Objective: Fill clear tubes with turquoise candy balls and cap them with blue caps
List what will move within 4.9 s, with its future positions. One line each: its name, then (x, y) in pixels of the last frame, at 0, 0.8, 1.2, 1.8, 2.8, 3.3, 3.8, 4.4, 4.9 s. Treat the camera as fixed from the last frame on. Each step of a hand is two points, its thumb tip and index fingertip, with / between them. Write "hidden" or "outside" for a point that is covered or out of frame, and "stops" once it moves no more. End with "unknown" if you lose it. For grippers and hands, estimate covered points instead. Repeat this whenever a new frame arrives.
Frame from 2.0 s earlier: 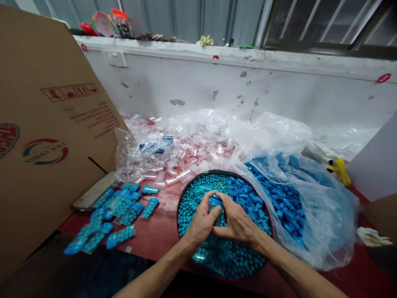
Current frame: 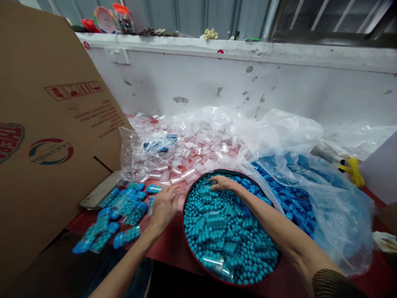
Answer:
clear tube of turquoise candy: hidden (209, 194) (222, 188) (214, 184) (221, 194) (219, 197) (222, 193) (195, 188) (179, 189)
blue cap: hidden hidden hidden (244, 192) (223, 186) (221, 189) (222, 187) (196, 184) (181, 185)
left hand: (179, 193)/(181, 187) (211, 198)/(215, 191) (223, 191)/(228, 185) (217, 184)/(217, 180) (227, 190)/(225, 181) (226, 192)/(225, 187) (226, 191)/(226, 185) (200, 187)/(198, 181) (176, 186)/(178, 180)
right hand: (211, 189)/(208, 182) (225, 188)/(228, 191) (223, 184)/(225, 190) (244, 198)/(244, 197) (230, 190)/(224, 187) (230, 188)/(229, 180) (220, 208)/(220, 183) (222, 195)/(222, 177) (218, 190)/(214, 183)

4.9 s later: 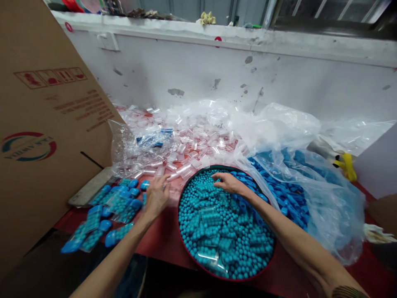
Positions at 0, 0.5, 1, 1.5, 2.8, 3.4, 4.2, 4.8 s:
clear tube of turquoise candy: (173, 187) (153, 189) stops
clear tube of turquoise candy: hidden (199, 180) (194, 177) (207, 188) (210, 188) (208, 193) (211, 190) (168, 185)
blue cap: (173, 182) (156, 184) (156, 184) (156, 184) (156, 184) (156, 184) (156, 184) hidden
blue cap: hidden hidden hidden (220, 176) (212, 181) (210, 185) (210, 183) (171, 178)
left hand: (169, 184)/(171, 176) (197, 185)/(203, 180) (198, 179)/(200, 177) (214, 184)/(213, 182) (215, 186)/(213, 175) (213, 188)/(212, 182) (217, 187)/(215, 183) (174, 180)/(172, 173)
right hand: (213, 186)/(209, 179) (204, 183)/(202, 182) (230, 179)/(227, 178) (222, 178)/(216, 175) (219, 182)/(214, 182) (221, 181)/(219, 170) (210, 204)/(208, 179) (222, 186)/(218, 178)

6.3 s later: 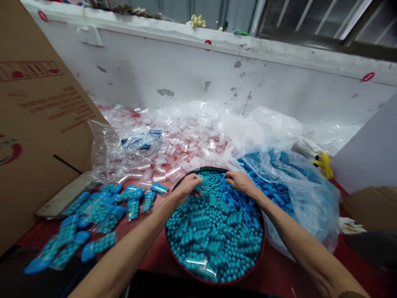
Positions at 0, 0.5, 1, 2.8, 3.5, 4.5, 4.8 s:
clear tube of turquoise candy: (198, 187) (198, 194) (201, 193) (195, 191) (203, 191) (206, 195) (206, 196)
blue cap: hidden hidden (220, 176) (214, 177) (205, 182) (207, 187) (207, 187)
left hand: (205, 179)/(202, 182) (205, 185)/(205, 187) (209, 191)/(210, 182) (203, 186)/(202, 181) (207, 188)/(206, 177) (210, 191)/(210, 183) (211, 192)/(211, 182)
right hand: (226, 180)/(222, 178) (221, 187)/(222, 184) (218, 178)/(213, 177) (212, 174)/(208, 175) (210, 183)/(206, 182) (213, 188)/(208, 185) (214, 190)/(208, 189)

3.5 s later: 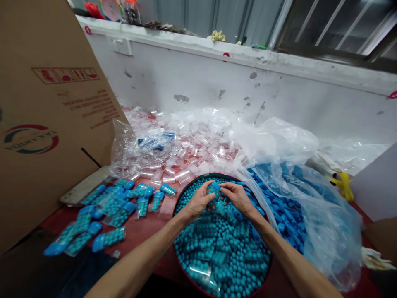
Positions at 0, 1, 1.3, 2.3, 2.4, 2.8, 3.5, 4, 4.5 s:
clear tube of turquoise candy: (212, 197) (216, 202) (216, 203) (216, 205) (217, 204) (216, 206) (216, 211) (211, 210) (217, 206)
blue cap: (215, 188) (218, 194) (218, 194) (218, 197) (219, 197) (218, 198) (218, 205) (212, 200) (218, 200)
left hand: (217, 194)/(216, 183) (220, 199)/(220, 190) (221, 199)/(221, 189) (222, 204)/(220, 190) (223, 205)/(220, 190) (223, 204)/(220, 192) (222, 212)/(222, 199) (217, 202)/(214, 195) (223, 208)/(221, 193)
right hand: (220, 190)/(215, 188) (223, 196)/(218, 192) (225, 198)/(218, 196) (225, 199)/(221, 198) (225, 199)/(222, 197) (225, 200)/(221, 201) (225, 206)/(222, 207) (223, 212)/(223, 195) (214, 226)/(218, 193)

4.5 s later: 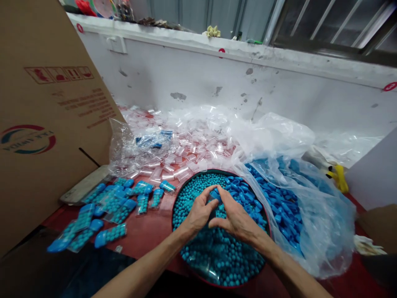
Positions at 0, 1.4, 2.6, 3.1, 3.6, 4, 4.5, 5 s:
clear tube of turquoise candy: (214, 199) (165, 207) hidden (167, 212) stops
clear tube of turquoise candy: hidden hidden hidden (225, 196) (214, 209) (216, 207) (221, 209) (218, 211)
blue cap: (215, 194) (166, 213) hidden (165, 219) stops
blue cap: hidden hidden hidden hidden hidden (230, 192) (223, 200) (220, 201)
left hand: (220, 201)/(219, 187) (163, 196)/(164, 187) (191, 203)/(192, 197) (226, 202)/(228, 187) (222, 203)/(221, 200) (224, 204)/(224, 197) (226, 204)/(225, 194) (227, 207)/(226, 197)
right hand: (212, 218)/(215, 187) (268, 225)/(266, 216) (238, 222)/(237, 215) (235, 199)/(232, 191) (240, 210)/(233, 212) (234, 197)/(227, 188) (229, 203)/(220, 200) (233, 200)/(227, 187)

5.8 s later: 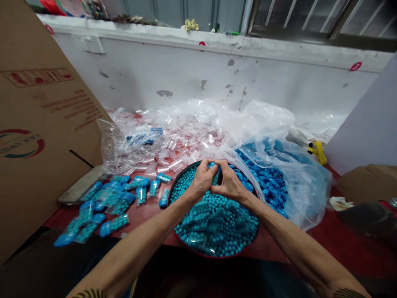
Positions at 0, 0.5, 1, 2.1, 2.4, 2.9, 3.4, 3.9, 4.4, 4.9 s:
clear tube of turquoise candy: (213, 173) (212, 178) hidden (141, 181) stops
clear tube of turquoise candy: hidden hidden hidden (213, 178) (212, 185) (213, 188) (208, 184) (214, 189) (216, 192) (217, 191)
blue cap: hidden hidden hidden hidden hidden hidden hidden (243, 206) (223, 180) (223, 180)
right hand: (210, 185)/(210, 161) (207, 193)/(208, 166) (216, 186)/(212, 187) (227, 181)/(224, 179) (235, 191)/(235, 187) (228, 176)/(223, 169) (238, 181)/(233, 179) (248, 208)/(246, 206) (234, 188)/(227, 182) (229, 182)/(225, 181)

